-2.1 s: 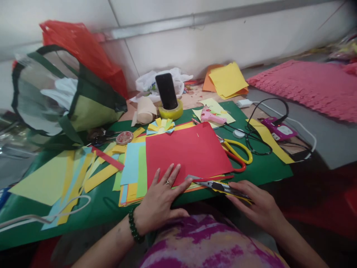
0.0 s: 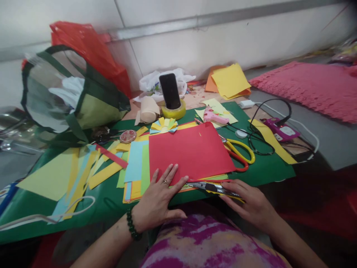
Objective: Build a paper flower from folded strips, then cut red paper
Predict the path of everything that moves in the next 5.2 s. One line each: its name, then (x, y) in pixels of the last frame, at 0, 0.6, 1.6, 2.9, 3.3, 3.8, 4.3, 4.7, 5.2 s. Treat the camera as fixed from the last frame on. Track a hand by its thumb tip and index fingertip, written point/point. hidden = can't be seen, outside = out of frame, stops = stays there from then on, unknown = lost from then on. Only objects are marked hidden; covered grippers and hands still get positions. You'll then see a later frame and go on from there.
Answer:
yellow and black utility knife: (218, 190) (214, 190) (211, 190) (209, 190) (206, 192) (210, 193) (213, 194) (209, 194) (215, 191)
thin red paper strip: (212, 181) (212, 181) (204, 182) (190, 151) stops
left hand: (188, 219)/(189, 177) (179, 219)/(181, 179) (185, 182)/(185, 176) (173, 214)/(177, 175) (174, 220)/(177, 176) (177, 222)/(179, 175) (173, 223)/(179, 181) (173, 225)/(179, 181) (177, 219)/(179, 176)
right hand: (227, 193)/(221, 187) (223, 193)/(218, 187) (219, 193)/(213, 187) (218, 194)/(213, 188) (217, 197)/(212, 191) (221, 198)/(216, 191) (220, 199)/(217, 192) (218, 199)/(214, 192) (222, 196)/(218, 188)

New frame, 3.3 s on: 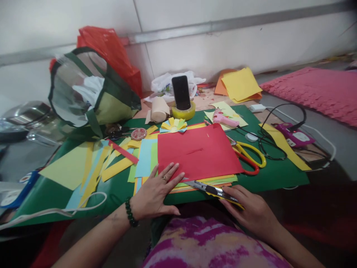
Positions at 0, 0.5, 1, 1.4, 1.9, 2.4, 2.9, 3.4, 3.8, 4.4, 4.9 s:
red paper sheet: (197, 153) (198, 153) (205, 153) stops
yellow and black utility knife: (215, 192) (219, 193) (223, 194) (218, 194) (224, 191) (222, 191) (220, 191) (217, 192) (218, 192) (217, 192) (213, 194)

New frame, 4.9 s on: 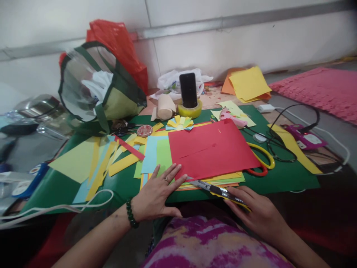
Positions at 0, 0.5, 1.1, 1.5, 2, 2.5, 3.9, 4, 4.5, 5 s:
yellow and black utility knife: (220, 192) (218, 194) (213, 193) (214, 194) (213, 194) (212, 194) (212, 194) (212, 194) (209, 193) (206, 192)
left hand: (183, 219)/(188, 176) (183, 219)/(187, 175) (178, 218)/(184, 177) (177, 216)/(185, 177) (179, 211)/(187, 180) (176, 199)/(186, 175) (171, 180)/(177, 171) (172, 180)/(179, 174) (176, 171)/(182, 161) (183, 181)/(185, 162)
right hand: (231, 198)/(226, 191) (228, 200)/(224, 193) (225, 200)/(220, 192) (223, 199)/(218, 192) (223, 200)/(217, 191) (222, 200)/(216, 193) (223, 199)/(218, 194) (222, 199)/(217, 193) (218, 198)/(214, 191) (214, 197)/(210, 190)

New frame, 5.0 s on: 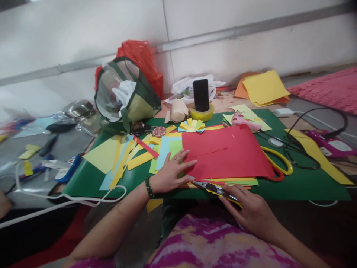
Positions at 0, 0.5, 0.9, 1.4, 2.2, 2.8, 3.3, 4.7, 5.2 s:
red paper sheet: (226, 153) (228, 154) (226, 153) (221, 153) (221, 153) (221, 153) (221, 153) (283, 146) (203, 155)
yellow and black utility knife: (218, 191) (218, 191) (220, 192) (286, 181) (292, 160) (297, 161) (301, 165) (304, 166) (304, 166)
thin red paper strip: (216, 151) (216, 151) (216, 151) (216, 151) (216, 149) (212, 155) (170, 140) hidden (163, 142)
thin red paper strip: (212, 182) (211, 182) (209, 183) (208, 183) (221, 152) (217, 158) (172, 145) hidden (162, 146)
left hand: (195, 178)/(196, 162) (193, 179)/(197, 161) (193, 177)/(197, 161) (191, 169)/(193, 160) (205, 154)/(203, 156) (201, 154)/(203, 156) (162, 140)/(164, 142) (217, 142)/(246, 134) (184, 184)/(195, 177)
right hand: (225, 195)/(221, 189) (226, 196)/(221, 190) (232, 197)/(226, 192) (295, 190)/(296, 179) (304, 166)/(306, 165) (311, 166)/(314, 165) (305, 169)/(299, 159) unknown

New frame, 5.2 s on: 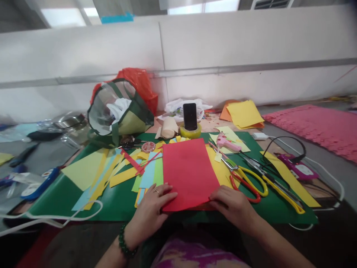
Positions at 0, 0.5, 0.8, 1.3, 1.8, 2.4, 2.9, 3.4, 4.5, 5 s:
left hand: (167, 204)/(178, 197) (171, 187)/(167, 195) (170, 186)/(165, 196) (167, 190)/(163, 198) (166, 189)/(163, 198) (163, 190)/(159, 194) (163, 191)/(160, 191) (163, 191)/(160, 189) (163, 202)/(172, 204) (166, 189)/(163, 196)
right hand: (211, 196)/(210, 202) (210, 186)/(211, 176) (213, 182)/(214, 172) (213, 181)/(214, 173) (214, 182)/(214, 174) (214, 182)/(214, 173) (213, 182)/(214, 173) (214, 183)/(214, 173) (221, 195)/(216, 194) (212, 183)/(216, 188)

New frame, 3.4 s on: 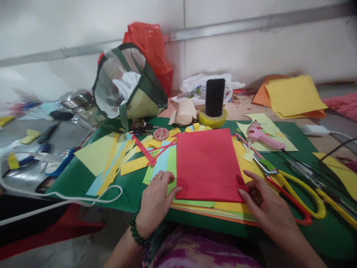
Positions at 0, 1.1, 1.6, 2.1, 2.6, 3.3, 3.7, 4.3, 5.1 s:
red paper sheet: (209, 165) (208, 171) (207, 163) (207, 163) (207, 162) (207, 163) (205, 162) (201, 160) (201, 161)
left hand: (176, 186)/(173, 183) (177, 204)/(187, 207) (180, 187)/(177, 193) (179, 182)/(176, 188) (178, 182)/(174, 175) (175, 182)/(175, 176) (175, 180)/(178, 174) (187, 198)/(208, 194) (184, 196)/(204, 192)
right hand: (241, 188)/(241, 173) (252, 207)/(246, 205) (242, 191)/(243, 195) (240, 187)/(241, 181) (238, 185)/(242, 174) (238, 185)/(241, 174) (239, 185)/(242, 171) (230, 199)/(222, 191) (236, 185)/(238, 170)

